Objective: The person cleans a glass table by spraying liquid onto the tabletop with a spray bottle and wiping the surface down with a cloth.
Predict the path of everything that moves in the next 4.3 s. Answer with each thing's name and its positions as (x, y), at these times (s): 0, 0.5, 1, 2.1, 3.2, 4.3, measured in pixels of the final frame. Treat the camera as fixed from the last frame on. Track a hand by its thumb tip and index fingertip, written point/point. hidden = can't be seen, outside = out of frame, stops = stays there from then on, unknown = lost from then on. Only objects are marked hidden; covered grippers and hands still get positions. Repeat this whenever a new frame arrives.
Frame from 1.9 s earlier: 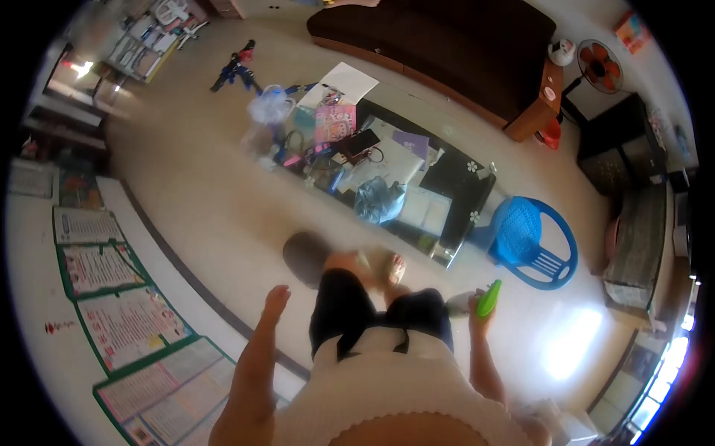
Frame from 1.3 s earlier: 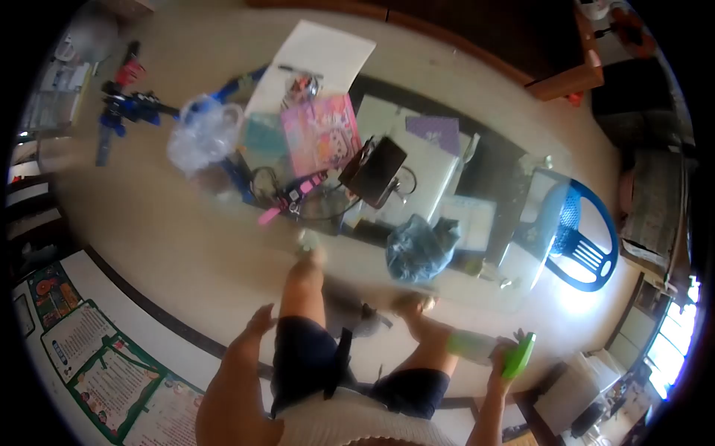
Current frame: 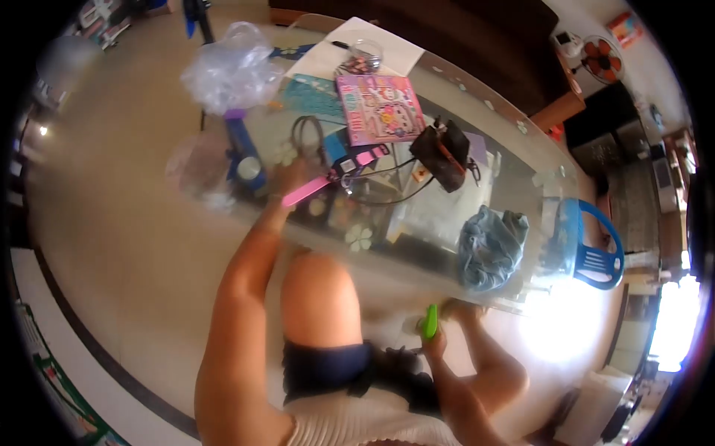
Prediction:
spray bottle with green trigger head: (426, 323) (409, 324) (397, 317) stops
dark blue pencil case: (352, 151) (352, 151) (352, 151) (365, 190) (369, 188) (316, 166)
yellow-edged booklet: hidden hidden (396, 204) hidden hidden (379, 202)
left hand: (317, 176)/(306, 152) (315, 161)/(302, 142) (318, 204)/(302, 180) (276, 131)/(273, 127) (298, 146)/(294, 142) (300, 204)/(292, 191)
right hand: (418, 330)/(430, 319) (411, 328)/(416, 316) (458, 268)/(462, 260) (404, 198)/(417, 183) (403, 205)/(405, 200) (393, 216)/(406, 208)

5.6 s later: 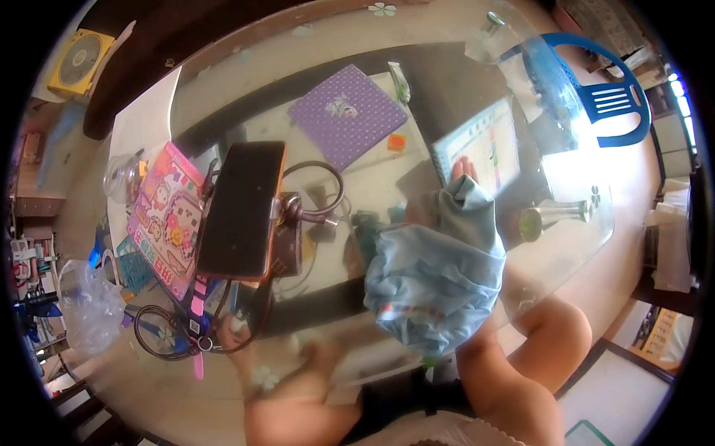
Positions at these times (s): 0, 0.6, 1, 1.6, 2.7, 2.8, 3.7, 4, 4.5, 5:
pink cartoon book: (165, 217) (165, 217) (165, 217) (165, 217) (165, 217) (165, 217) (165, 217) (165, 217) (153, 226) (118, 276)
small brown handbag with phone on top: (248, 212) (248, 212) (248, 212) (248, 212) (248, 212) (248, 212) (248, 212) (248, 212) (233, 227) (105, 259)
blue-bordered booklet: (478, 151) (320, 132) (330, 135) (339, 175) (340, 159) (323, 159) (279, 220) stops
purple dotted notebook: (349, 115) (349, 115) (349, 115) (381, 129) (389, 126) (372, 126) (312, 171) stops
left hand: (245, 323)/(232, 316) (269, 315)/(257, 309) (376, 270)/(362, 264) (359, 281)/(345, 277) (368, 294)/(352, 288) (368, 295)/(352, 286) (221, 366)/(215, 357) (193, 405)/(200, 402) (182, 278)/(169, 245) (136, 302)/(129, 280)
right hand: (436, 243)/(432, 213) (372, 176)/(360, 153) (390, 159)/(401, 122) (397, 197)/(417, 165) (395, 168)/(402, 137) (385, 181)/(389, 149) (407, 279)/(412, 264) (397, 419)/(401, 406) (282, 238)/(284, 239) (162, 258)/(160, 244)

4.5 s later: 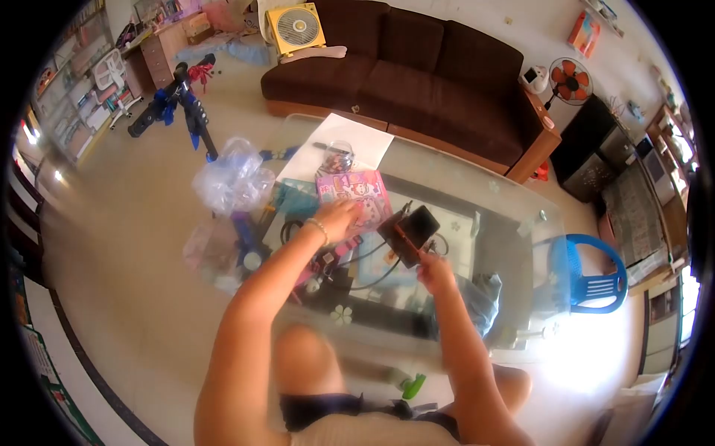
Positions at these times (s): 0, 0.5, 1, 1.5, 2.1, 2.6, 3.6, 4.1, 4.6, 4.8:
pink cartoon book: (355, 197) (306, 194) (275, 228) stops
small brown handbag with phone on top: (410, 232) (375, 188) (306, 169) (279, 203) stops
pink strap smartwatch: (326, 260) (326, 260) (326, 260) (326, 260) (326, 260) (326, 260) (275, 258) (261, 248) stops
white paper sheet: (342, 148) (342, 148) (342, 148) (351, 145) (318, 151) (300, 158) stops
small clear round container: (336, 158) (336, 158) (336, 158) (336, 158) (306, 163) (289, 170) stops
small orange and white wrapper: hidden hidden hidden (372, 230) (372, 230) (372, 230) (372, 230) (373, 229) (413, 261) (427, 271)
left hand: (350, 232)/(360, 213) (285, 215)/(301, 202) (219, 205)/(195, 199) (238, 201)/(219, 193) (237, 200)/(218, 191) (241, 206)/(218, 196) (233, 264)/(231, 256) (255, 260)/(249, 239) (249, 269)/(239, 250) (259, 275)/(248, 259)
right hand: (422, 251)/(420, 253) (389, 215)/(390, 210) (329, 187)/(333, 182) (339, 179)/(358, 162) (320, 204)/(329, 176) (304, 206)/(313, 179) (290, 262)/(291, 252) (367, 231)/(369, 220) (335, 360)/(329, 355) (321, 307)/(319, 296)

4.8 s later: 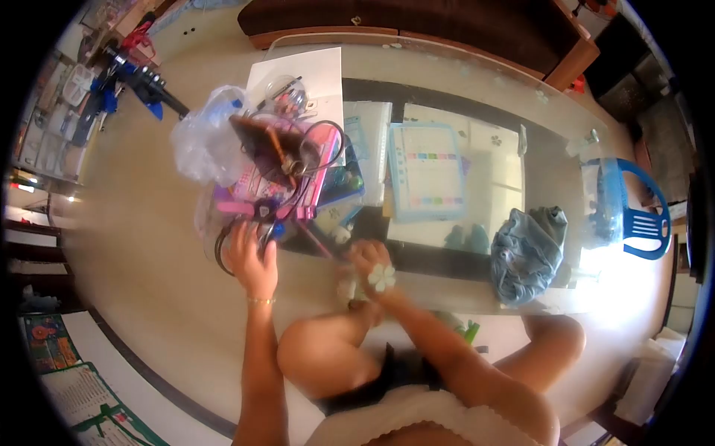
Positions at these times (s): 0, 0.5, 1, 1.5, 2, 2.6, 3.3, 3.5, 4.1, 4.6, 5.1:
spray bottle with green trigger head: (460, 329) (460, 329) (460, 329) (460, 329) (460, 329) (462, 332) (540, 378) (550, 386) (552, 408) (553, 412) (544, 398)
light blue cloth: (528, 253) (528, 253) (528, 253) (528, 253) (528, 253) (553, 269) (397, 253) (450, 315) stops
small orange and white wrapper: (476, 202) (508, 226) stops
left hand: (271, 244)/(253, 227) (270, 244)/(257, 227) (272, 243)/(259, 225) (271, 244)/(256, 225) (265, 245)/(247, 226) (546, 301)/(577, 279) (384, 282)/(405, 271) (468, 302)/(472, 297) (561, 393)/(546, 394) (567, 392)/(548, 400) (558, 368)/(549, 372)
right hand: (354, 264)/(350, 252) (331, 231)/(326, 218) (321, 203)/(326, 186) (434, 195)/(461, 184) (438, 312)/(443, 295) (456, 342)/(473, 330) (554, 392)/(552, 366) (570, 398)/(563, 369) (543, 426)/(556, 395) (535, 431)/(564, 399) (531, 404)/(554, 381)

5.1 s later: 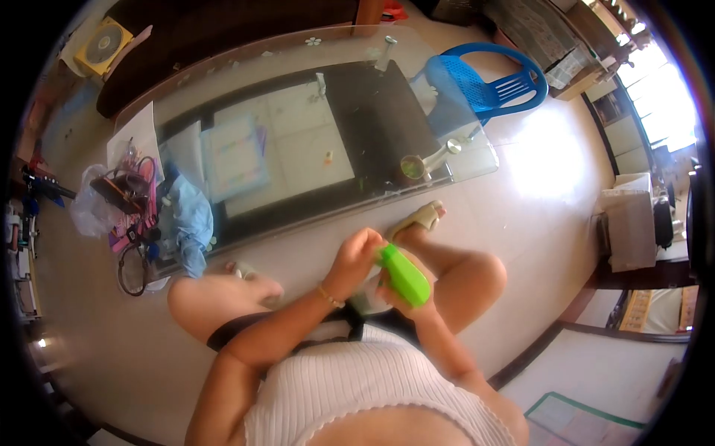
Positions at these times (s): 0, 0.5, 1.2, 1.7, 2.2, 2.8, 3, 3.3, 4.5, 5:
spray bottle with green trigger head: (397, 279) (415, 258) (401, 264) (395, 287) (393, 285) (415, 254) (411, 258) (395, 264) (469, 234) (499, 149)
left hand: (381, 238)/(383, 249) (305, 253)/(306, 257) (350, 246)/(351, 239) (378, 266)/(369, 261) (377, 253)/(367, 257) (292, 253)/(293, 263) (289, 251)/(291, 261) (292, 253)/(293, 262) (288, 253)/(288, 261) (225, 201)/(226, 218)
right hand: (376, 290)/(386, 254) (405, 246)/(405, 234) (392, 265)/(386, 240) (381, 295)/(372, 267) (379, 290)/(373, 262) (404, 246)/(404, 232) (402, 251)/(403, 238) (384, 258)/(385, 241) (469, 210)/(469, 200) (488, 137)/(478, 119)

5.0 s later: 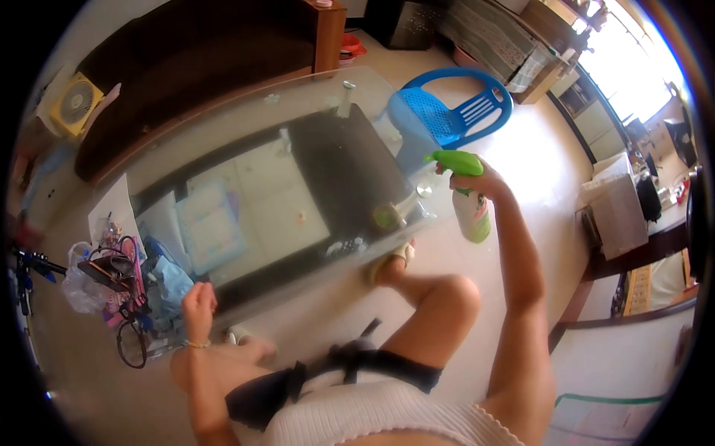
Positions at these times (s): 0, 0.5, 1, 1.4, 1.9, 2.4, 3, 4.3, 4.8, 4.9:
spray bottle with green trigger head: (467, 194) (396, 154) (362, 166) (338, 167) (329, 163) (324, 118) (323, 93) (190, 117) (194, 115) (190, 122)
left hand: (206, 284)/(210, 300) (184, 257)/(194, 272) (189, 262)/(198, 278) (183, 272)/(191, 286) (183, 273)/(192, 288) (185, 275)/(192, 288) (187, 273)/(194, 284) (180, 297)/(180, 302) (176, 302)/(177, 305) (176, 302)/(177, 307)
right hand: (454, 185)/(442, 167) (384, 164)/(369, 157) (356, 178)/(337, 166) (332, 178)/(313, 167) (319, 176)/(301, 163) (312, 126)/(302, 123) (310, 98)/(299, 95) (178, 127)/(172, 126) (182, 124)/(175, 123) (179, 133)/(171, 132)

